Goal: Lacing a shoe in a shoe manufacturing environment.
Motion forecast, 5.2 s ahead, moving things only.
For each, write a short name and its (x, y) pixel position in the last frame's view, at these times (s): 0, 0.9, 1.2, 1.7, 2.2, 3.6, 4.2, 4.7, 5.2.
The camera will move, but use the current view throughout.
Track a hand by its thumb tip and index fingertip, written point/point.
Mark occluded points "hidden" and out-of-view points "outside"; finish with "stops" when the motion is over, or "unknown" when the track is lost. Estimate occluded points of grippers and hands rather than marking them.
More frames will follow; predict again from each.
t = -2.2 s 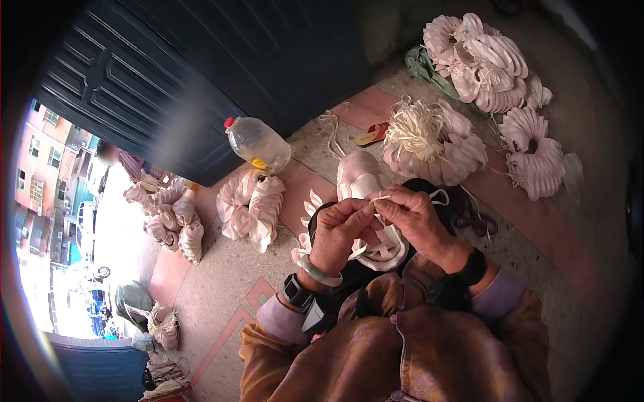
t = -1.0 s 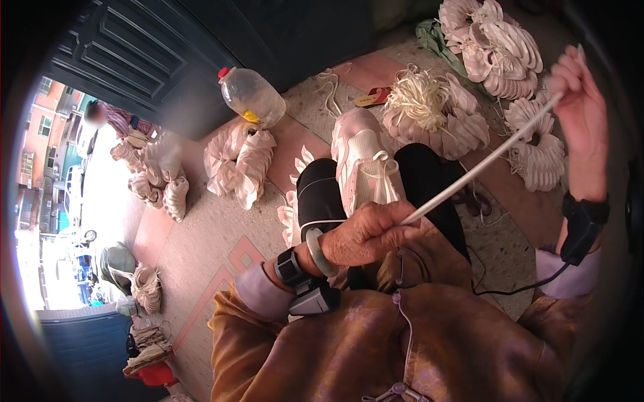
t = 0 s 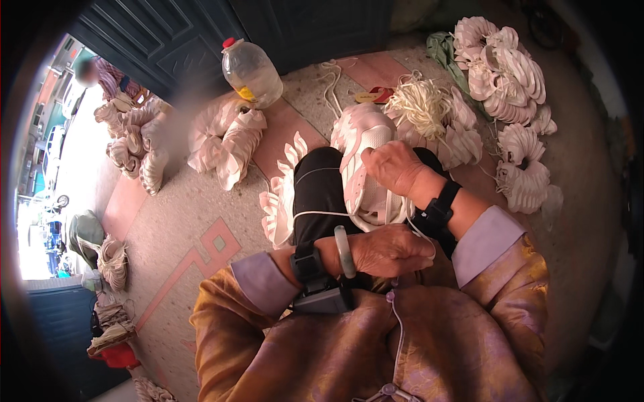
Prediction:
pink and white sneaker upper: (358, 164) (360, 166) (355, 166) (364, 165) (360, 172) (374, 167) stops
white shoelace: (388, 201) (387, 199) (386, 204) (388, 193) (385, 194) (393, 175) (395, 181) (378, 170) (380, 168)
left hand: (429, 264)/(419, 264) (428, 248)/(417, 254) (432, 250)/(420, 253) (430, 262)/(416, 261) (425, 262)/(418, 255) (435, 245)/(431, 245) (436, 259)/(428, 261) (423, 254)/(412, 257) (443, 252)/(436, 271)
right hand: (373, 162)/(375, 162) (381, 154)/(379, 146) (370, 167)/(363, 162) (377, 141)/(378, 138) (367, 154)/(367, 155) (413, 121)/(412, 124) (360, 152)/(371, 150) (367, 143)/(376, 133) (375, 143)/(385, 141)

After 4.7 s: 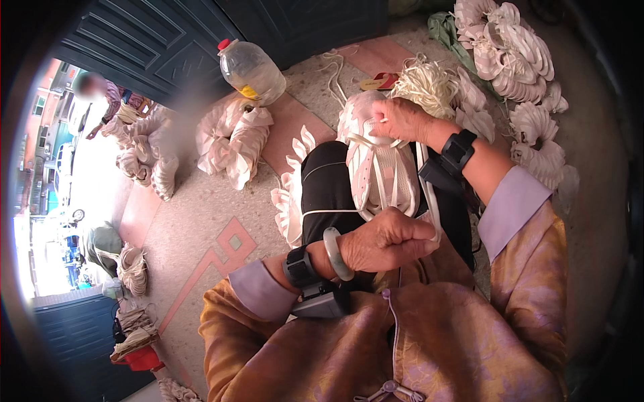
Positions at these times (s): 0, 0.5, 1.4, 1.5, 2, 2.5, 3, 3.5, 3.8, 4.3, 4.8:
white shoelace: (382, 161) (384, 159) (387, 158) (386, 158) (383, 161) (425, 203) (422, 202) (395, 164) (384, 166) (396, 167) (402, 166)
left hand: (432, 250)/(421, 253) (454, 247)/(447, 268) (467, 239)/(456, 266) (466, 236)/(457, 265) (464, 285)/(454, 293) (418, 208)/(413, 219) (411, 206)/(411, 215) (430, 221)/(420, 228) (446, 238)/(442, 236) (468, 251)/(466, 242) (468, 253)/(476, 237)
right hand: (371, 133)/(380, 122) (380, 132)/(390, 129) (376, 130)/(388, 124) (374, 133)/(387, 124) (408, 114)/(427, 119) (498, 162)/(501, 166) (369, 136)/(379, 102) (373, 132)/(386, 104) (413, 159)/(413, 159) (392, 190)/(386, 164) (401, 196)/(389, 182)

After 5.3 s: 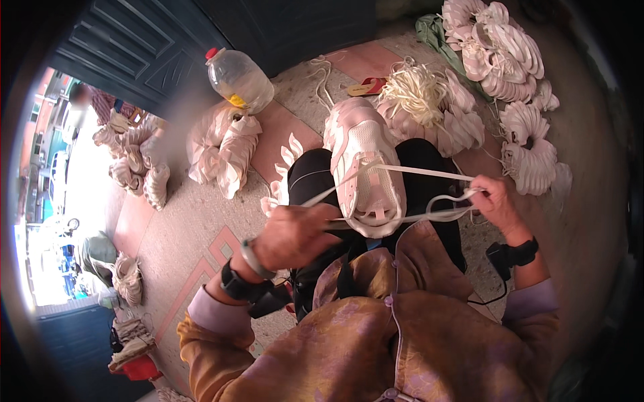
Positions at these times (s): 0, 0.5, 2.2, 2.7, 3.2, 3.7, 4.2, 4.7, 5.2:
left hand: (332, 235)/(331, 219) (254, 196)/(252, 180) (308, 187)/(312, 196) (330, 160)/(335, 161) (341, 176)/(344, 182) (331, 174)/(336, 175) stops
right hand: (471, 191)/(473, 192) (445, 179)/(439, 165) (417, 183)/(417, 201) (398, 146)/(396, 153) (397, 157)/(399, 161) (393, 156)/(397, 160) (391, 155)/(395, 159) (392, 154)/(397, 159) (391, 162)/(392, 158)

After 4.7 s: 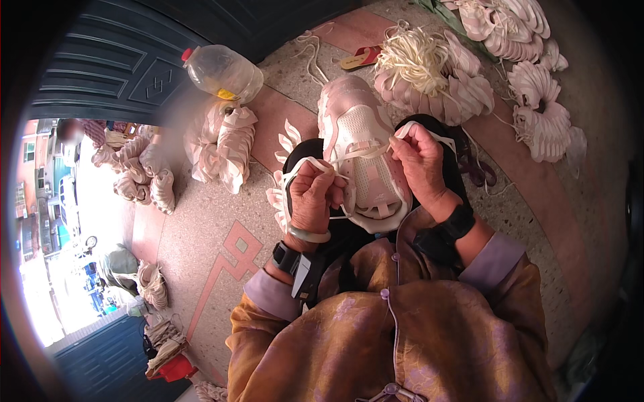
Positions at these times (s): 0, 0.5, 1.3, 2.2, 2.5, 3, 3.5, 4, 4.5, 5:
pink and white sneaker upper: (363, 153) (362, 152) (361, 150) (367, 154) (367, 156) (364, 158) (358, 160) (355, 147) (358, 142) (356, 141)
white shoelace: (365, 153) (363, 153) (365, 150) (378, 142) (379, 145) (375, 147) (364, 147) (363, 153) (358, 149) (346, 154)
left hand: (328, 169)/(333, 166) (328, 172)/(330, 171) (339, 156)/(339, 154) (355, 144)/(352, 143) (365, 144)/(358, 143) (366, 166)/(349, 141) (354, 151)/(358, 138) (366, 174)/(354, 148) (362, 181)/(348, 147) (351, 172)/(343, 155)
right hand: (393, 140)/(399, 145) (392, 150)/(393, 147) (389, 152)/(399, 144) (403, 191)/(397, 159) (403, 193)/(397, 160) (400, 178)/(398, 160) (374, 152)/(367, 149) (368, 157)/(364, 154) (368, 159)/(364, 154) (352, 163)/(360, 159)

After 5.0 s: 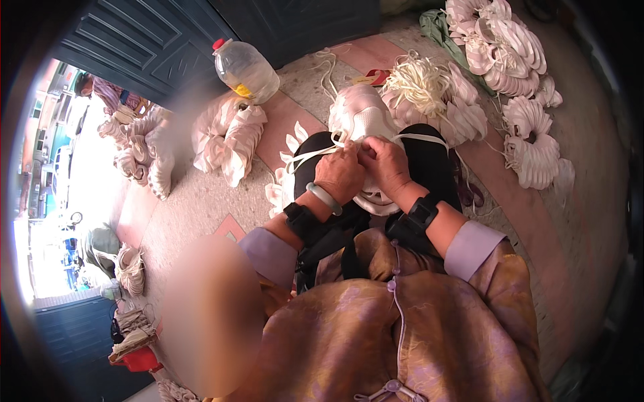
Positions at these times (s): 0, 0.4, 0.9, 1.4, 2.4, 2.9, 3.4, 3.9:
pink and white sneaker upper: (364, 136) (367, 135) (367, 136) (365, 151) stops
white shoelace: (354, 146) (355, 144) (354, 144) (378, 150) (377, 147) (370, 143) (369, 147) (385, 148)
left hand: (356, 161)/(350, 148) (353, 166)/(348, 141) (351, 164)/(354, 148) (354, 163)/(353, 147) (356, 143)/(351, 135) (348, 123)/(358, 115) (335, 108)/(344, 109) (357, 130)/(364, 134)
right hand: (358, 155)/(365, 152) (359, 158)/(356, 148) (357, 154)/(359, 151) (427, 180)/(430, 181) (423, 168)/(420, 154) (410, 168)/(406, 155) (421, 168)/(417, 162) (498, 190)/(498, 183)

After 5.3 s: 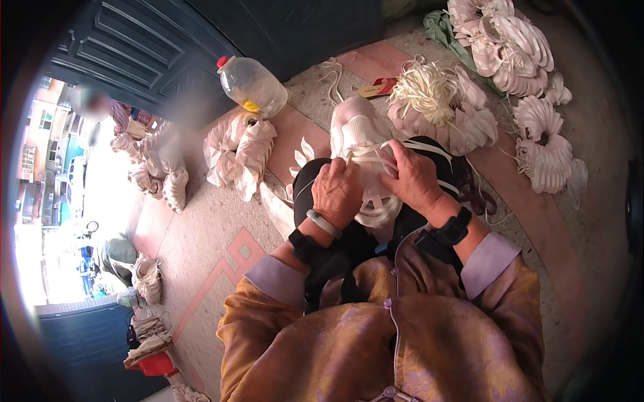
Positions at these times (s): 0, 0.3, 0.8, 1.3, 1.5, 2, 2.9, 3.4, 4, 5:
pink and white sneaker upper: (366, 163) (370, 143) (370, 143) (371, 142) (375, 155) (369, 156) (371, 154) (373, 155) stops
white shoelace: (370, 156) (384, 148) (393, 154) (393, 153) (383, 154) (366, 159) (377, 154) (378, 155) (381, 151) (376, 155)
left hand: (352, 180)/(355, 171) (379, 157)/(377, 153) (389, 160)/(382, 160) (388, 157)/(381, 160) (359, 176)/(352, 181) (241, 242)/(236, 245) (363, 168)/(358, 146) (363, 159)/(358, 150) (361, 151)/(358, 146) (334, 187)/(332, 189)
right hand: (385, 171)/(391, 143) (392, 173)/(394, 138) (400, 170)/(399, 148) (400, 168)/(400, 144) (405, 169)/(407, 139) (395, 169)/(408, 136) (399, 164)/(398, 151) (395, 151)/(397, 154) (399, 150)/(406, 159) (391, 147)/(396, 155)

